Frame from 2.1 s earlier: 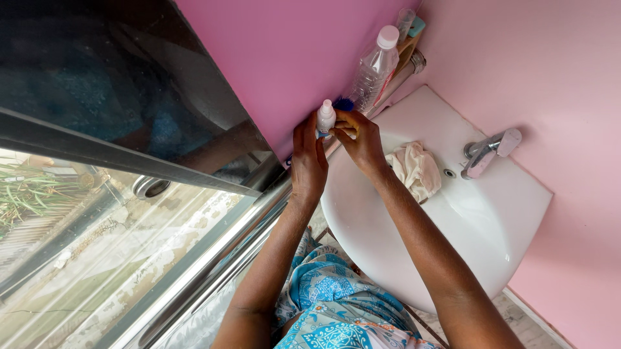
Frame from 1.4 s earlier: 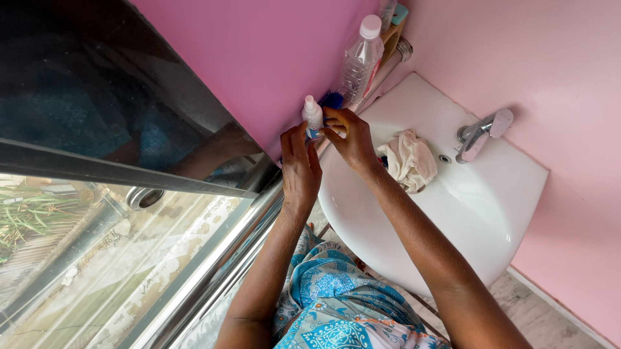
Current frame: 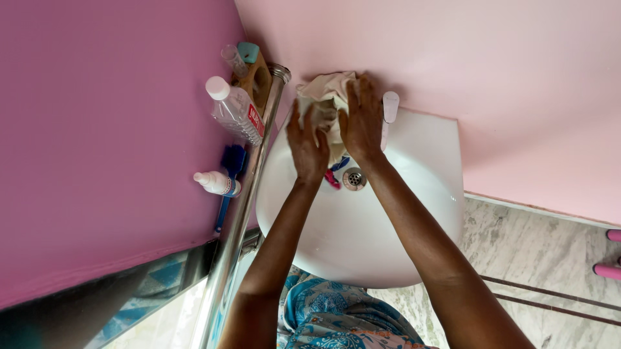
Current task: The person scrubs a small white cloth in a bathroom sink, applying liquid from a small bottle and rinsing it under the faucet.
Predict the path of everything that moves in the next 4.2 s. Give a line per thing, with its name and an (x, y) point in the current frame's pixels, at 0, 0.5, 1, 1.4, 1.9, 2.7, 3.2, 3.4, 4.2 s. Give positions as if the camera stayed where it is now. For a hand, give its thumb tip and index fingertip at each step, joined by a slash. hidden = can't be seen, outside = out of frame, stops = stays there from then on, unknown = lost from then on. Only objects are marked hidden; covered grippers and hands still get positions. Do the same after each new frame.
white cloth with pink and blue trim: (328, 107) (340, 120) (336, 120) (353, 132) (380, 153) (422, 155) (429, 148) (431, 148) (433, 169)
left hand: (318, 130)/(313, 105) (336, 130)/(334, 100) (321, 123)/(329, 95) (340, 131)/(343, 106) (367, 162)/(363, 132) (411, 164)/(402, 131) (416, 156)/(416, 120) (417, 158)/(421, 123) (419, 182)/(429, 148)
right hand: (342, 113)/(351, 82) (340, 122)/(347, 98) (345, 140)/(341, 114) (364, 151)/(358, 127) (391, 153)/(383, 136) (433, 147)/(421, 128) (441, 150)/(437, 126) (443, 153)/(440, 130) (445, 182)/(448, 159)

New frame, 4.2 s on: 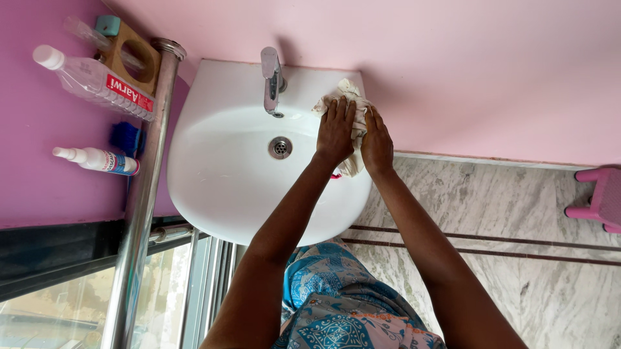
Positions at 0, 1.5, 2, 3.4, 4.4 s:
white cloth with pink and blue trim: (353, 121) (342, 136) (340, 115) (320, 111) (266, 100)
left hand: (348, 139)/(350, 100) (333, 144)/(338, 119) (334, 118)/(328, 90) (314, 123)/(305, 91) (261, 100)/(262, 74)
right hand: (371, 134)/(369, 109) (360, 139)/(359, 120) (355, 112)/(350, 92) (335, 107)/(329, 86) (273, 128)/(270, 100)

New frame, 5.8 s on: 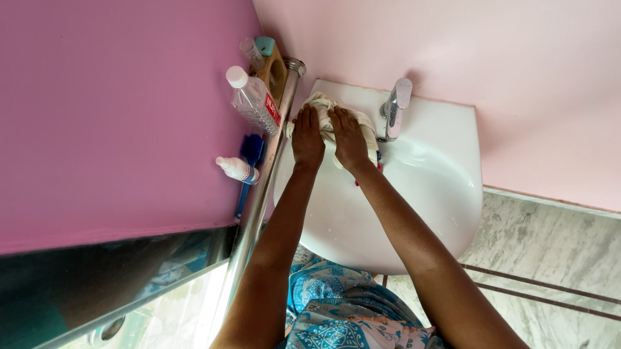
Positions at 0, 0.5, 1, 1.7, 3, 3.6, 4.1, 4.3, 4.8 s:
white cloth with pink and blue trim: (327, 124) (335, 133) (363, 139) (414, 151) (423, 140) (426, 144) (430, 164) (435, 172) (438, 204)
left hand: (315, 130)/(312, 108) (323, 141)/(319, 116) (348, 145)/(349, 118) (401, 158)/(401, 130) (418, 139)/(413, 112) (418, 143)/(413, 116) (423, 166)/(423, 137) (427, 175)/(430, 145) (432, 206)/(434, 181)
right hand: (341, 136)/(331, 112) (354, 140)/(344, 117) (384, 149)/(372, 125) (433, 163)/(427, 137) (438, 142)/(438, 115) (441, 148)/(440, 121) (451, 170)/(448, 143) (451, 177)/(456, 151) (451, 204)/(461, 181)

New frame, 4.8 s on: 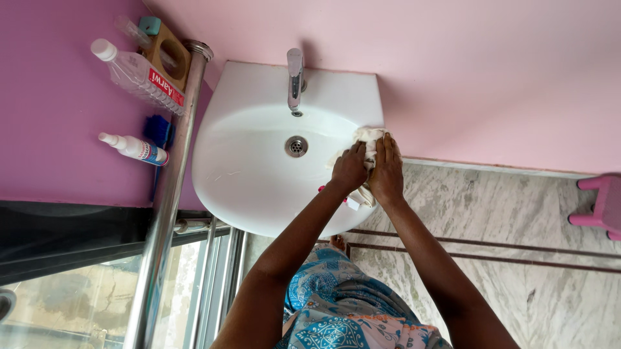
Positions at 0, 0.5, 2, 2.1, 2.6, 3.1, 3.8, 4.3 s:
white cloth with pink and blue trim: (366, 163) (347, 183) (293, 181) (296, 181) (314, 170) (315, 168) (307, 187) (280, 148)
left hand: (362, 166)/(362, 142) (345, 185)/(343, 177) (296, 181)/(283, 165) (300, 181)/(287, 165) (316, 176)/(304, 156) (316, 174)/(304, 154) (314, 203)/(297, 177) (281, 169)/(270, 144)
right hand: (377, 161)/(381, 136) (359, 183)/(359, 163) (303, 182)/(305, 166) (307, 180)/(309, 165) (325, 175)/(326, 157) (325, 175)/(325, 154) (321, 191)/(317, 167) (300, 175)/(292, 151)

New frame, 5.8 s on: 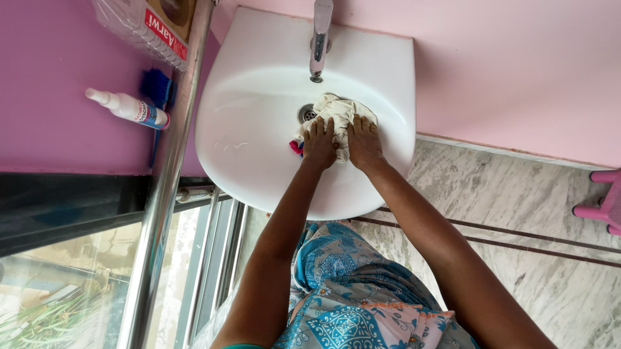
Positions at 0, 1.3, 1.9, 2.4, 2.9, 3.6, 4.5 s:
white cloth with pink and blue trim: (338, 123) (327, 133) (319, 160) (292, 143) (299, 126) (267, 126) (282, 134)
left hand: (337, 145)/(329, 117) (325, 152)/(318, 130) (318, 174)/(316, 156) (291, 157)/(288, 137) (294, 146)/(293, 120) (269, 149)/(264, 119) (281, 151)/(280, 128)
right hand: (355, 144)/(351, 123) (347, 158)/(341, 145) (344, 178)/(340, 169) (313, 169)/(305, 152) (319, 158)/(308, 135) (281, 162)/(281, 140) (304, 162)/(296, 142)

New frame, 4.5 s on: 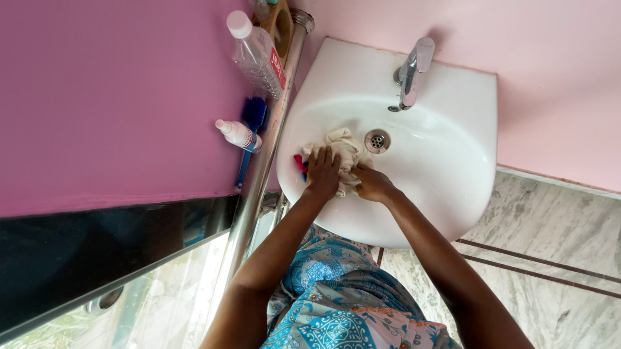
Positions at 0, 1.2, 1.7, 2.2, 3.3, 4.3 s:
white cloth with pink and blue trim: (339, 160) (362, 139) (379, 146) (391, 153) (361, 190) (333, 193)
left hand: (336, 176)/(337, 153) (354, 156)/(355, 129) (369, 164)/(373, 138) (379, 177)/(384, 150) (359, 203)/(357, 182) (326, 209)/(327, 184)
right hand: (359, 188)/(352, 168) (371, 168)/(371, 141) (389, 174)/(389, 150) (398, 184)/(401, 160) (378, 219)/(379, 190) (348, 221)/(350, 199)

